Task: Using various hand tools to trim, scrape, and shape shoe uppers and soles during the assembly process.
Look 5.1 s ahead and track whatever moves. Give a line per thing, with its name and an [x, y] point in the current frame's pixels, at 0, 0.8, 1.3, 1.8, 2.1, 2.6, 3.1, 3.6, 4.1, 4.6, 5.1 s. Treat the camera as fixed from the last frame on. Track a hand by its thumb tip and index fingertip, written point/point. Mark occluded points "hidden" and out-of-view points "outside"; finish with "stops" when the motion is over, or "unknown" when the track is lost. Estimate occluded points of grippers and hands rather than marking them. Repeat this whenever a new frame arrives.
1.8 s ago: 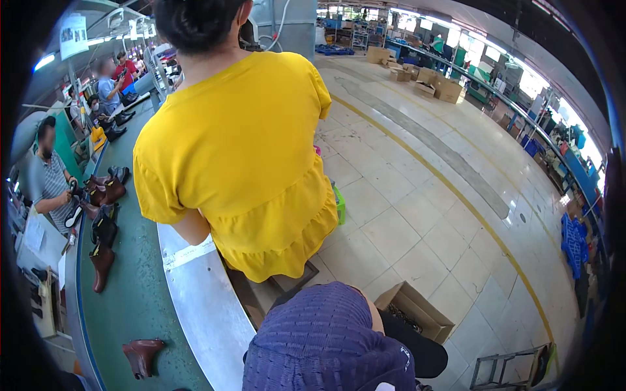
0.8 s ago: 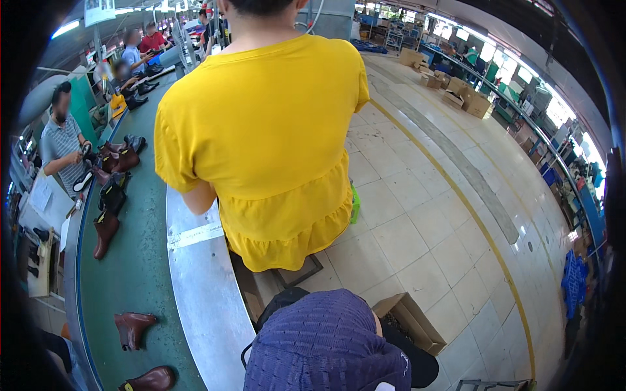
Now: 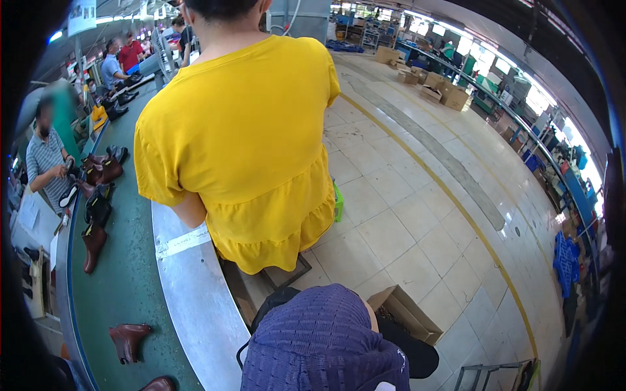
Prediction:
black leather ankle boot: hidden [385, 386] [377, 384] [372, 382] [367, 379] [376, 380] [375, 384] [378, 387] [390, 389] [386, 390] [379, 383]
green-handled lasting pliers: hidden outside outside outside [349, 390] outside outside outside outside outside outside
left hand: [401, 377]/[405, 372] outside outside outside outside outside outside outside outside outside [396, 389]/outside
right hand: [396, 358]/[400, 359] outside outside outside/[339, 387] [361, 388]/[334, 390] [367, 388]/outside outside outside outside outside [371, 377]/[368, 389]

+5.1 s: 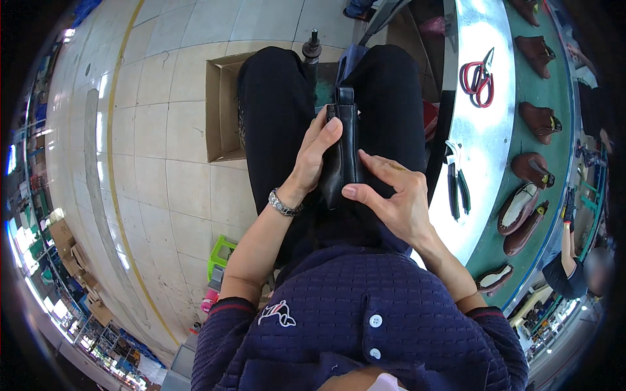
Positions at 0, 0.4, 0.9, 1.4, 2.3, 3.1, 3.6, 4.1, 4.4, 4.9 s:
black leather ankle boot: [342, 154] [348, 171] [382, 185] [492, 193] [476, 316] stops
brown leather ankle boot: [517, 207] [517, 207] [517, 207] [517, 207] [504, 211] [419, 85] [347, 101] [281, 101] [295, 106] [335, 105]
green-handled lasting pliers: [455, 176] [455, 176] [455, 176] [455, 176] [455, 176] [455, 176] [455, 176] [455, 173] [452, 173] [379, 56]
black string: hidden hidden hidden hidden hidden [422, 137] [330, 117] [259, 111] [288, 63] [315, 52]
left hand: [335, 119]/[351, 112] [310, 104]/[361, 114] [347, 90]/[407, 88] [536, 226]/[524, 188] [450, 144]/[450, 144] [438, 156]/[423, 52] [344, 150]/[328, 66] [281, 129]/[275, 98] [299, 70]/[297, 72] [285, 31]/[289, 23]
right hand: [346, 195]/[362, 157] [352, 227]/[372, 182] [411, 178]/[400, 149] [522, 182]/[517, 169] [502, 224]/[502, 235] [424, 182]/[452, 140] [371, 158]/[394, 104] [444, 188]/[468, 169] [448, 203]/[456, 189] [411, 96]/[385, 68]

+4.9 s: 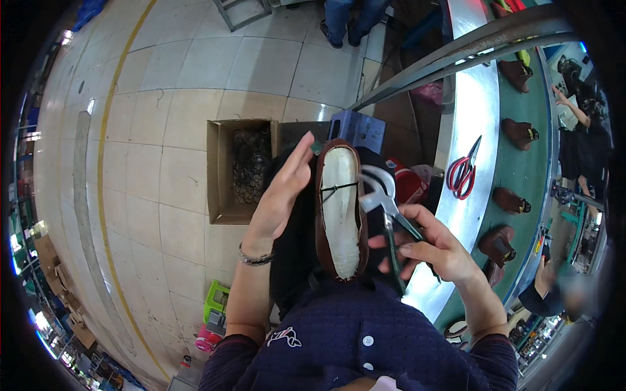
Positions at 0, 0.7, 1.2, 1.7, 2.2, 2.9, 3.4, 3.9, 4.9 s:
brown leather ankle boot: [341, 210] [349, 215] [349, 218] [346, 214] [349, 214] [333, 210] [336, 206] [345, 221] [355, 215]
green-handled lasting pliers: [390, 213] [377, 187] [374, 194] [386, 179] [367, 158] [453, 232] [452, 257] stops
red-handled scissors: [464, 172] [464, 172] [464, 172] [464, 172] [464, 172] [464, 172] [465, 171] [391, 279] [471, 179]
black string: [336, 188] [347, 188] [348, 192] [342, 190] [345, 185] [320, 182] [329, 173] [338, 185] [322, 182]
left hand: [314, 173]/[309, 139] [340, 157]/[345, 136] [339, 162]/[345, 141] [335, 156]/[338, 140] [336, 159]/[340, 138] [340, 229]/[317, 190] [338, 237]/[337, 225] [340, 193]/[328, 175] [323, 188]/[320, 186]
right hand: [407, 248]/[391, 211] [384, 209]/[383, 170] [377, 221]/[378, 173] [405, 213]/[391, 152] [376, 192]/[375, 144] [442, 244]/[461, 226] [457, 177]/[464, 179] [410, 276]/[370, 278] [461, 185]/[473, 181]

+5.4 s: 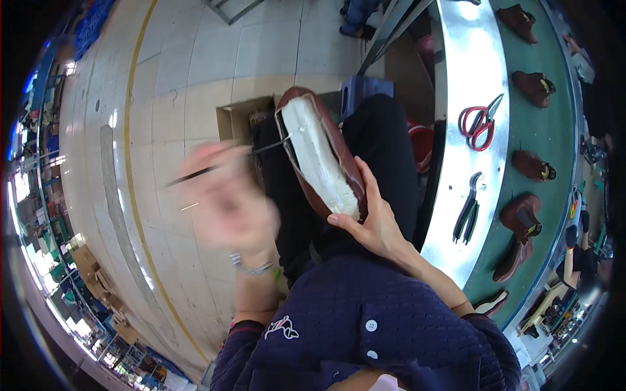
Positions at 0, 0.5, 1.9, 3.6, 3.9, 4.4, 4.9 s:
brown leather ankle boot: [321, 156] [360, 118] [363, 92] [352, 86] [349, 86] stops
green-handled lasting pliers: [469, 205] hidden [392, 91] [389, 56] [386, 106] [372, 107] [358, 66]
left hand: [214, 168]/[217, 162] [312, 125]/[292, 83] [368, 120]/[359, 67] [369, 107]/[359, 78] [339, 87]/[340, 65] [334, 111]/[325, 77] [335, 116]/[330, 80]
right hand: [331, 218]/[360, 156] [453, 174]/[475, 161] [409, 127]/[405, 84] [403, 91]/[396, 43] [394, 128]/[385, 93] [397, 129]/[381, 88] [379, 101]/[372, 49]

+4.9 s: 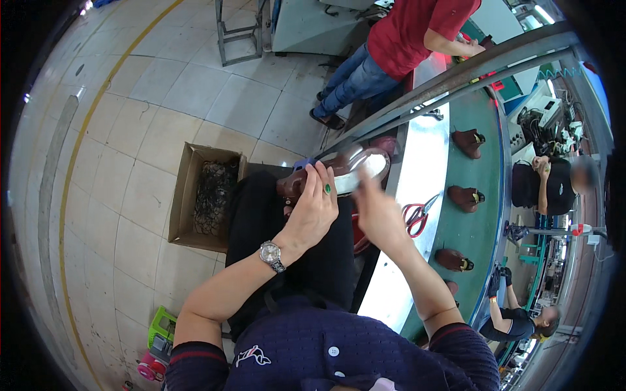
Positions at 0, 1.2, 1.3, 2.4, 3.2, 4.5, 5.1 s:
brown leather ankle boot: [336, 178] [282, 218] [282, 224] [295, 229] stops
green-handled lasting pliers: [360, 168] [341, 239] [327, 237] [297, 186] [286, 213] [275, 246] [287, 251]
left hand: [318, 196]/[325, 167] [275, 221]/[260, 213] [270, 218]/[263, 228] [294, 210]/[287, 189] [295, 239]/[287, 195] [302, 271]/[281, 209] [300, 275]/[289, 221]
right hand: [357, 194]/[366, 156] [343, 258]/[339, 223] [333, 257]/[324, 220] [324, 204]/[293, 177] [312, 233]/[287, 196] [320, 259]/[275, 235] [324, 265]/[286, 238]

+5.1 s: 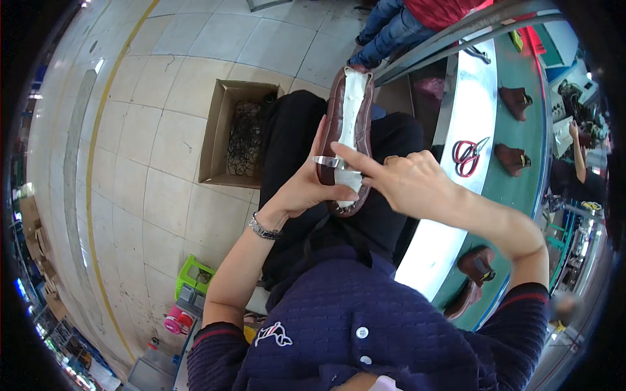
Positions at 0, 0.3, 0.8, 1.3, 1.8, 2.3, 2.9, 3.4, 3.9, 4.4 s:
brown leather ankle boot: [347, 140] [345, 136] [351, 142] [358, 185] [353, 208] [346, 209] [346, 235] [384, 217] [399, 206] [395, 210]
green-handled lasting pliers: [338, 164] [342, 143] [422, 106] [409, 221] [382, 243] [374, 239] [393, 247] [445, 241] [469, 244] [469, 244]
left hand: [351, 197]/[339, 137] [352, 197]/[340, 140] [364, 126]/[345, 102] [355, 234]/[336, 141] [361, 187]/[353, 175] [353, 186]/[345, 175] [325, 167]/[357, 208] [396, 205]/[391, 227] [418, 302]/[403, 270] [417, 302]/[399, 274]
right hand: [381, 184]/[339, 146] [378, 166]/[338, 124] [428, 130]/[418, 107] [406, 219]/[394, 226] [374, 235]/[378, 264] [361, 238]/[384, 265] [390, 255]/[388, 264] [432, 216]/[437, 200] [410, 210]/[410, 157] [401, 201]/[403, 160]

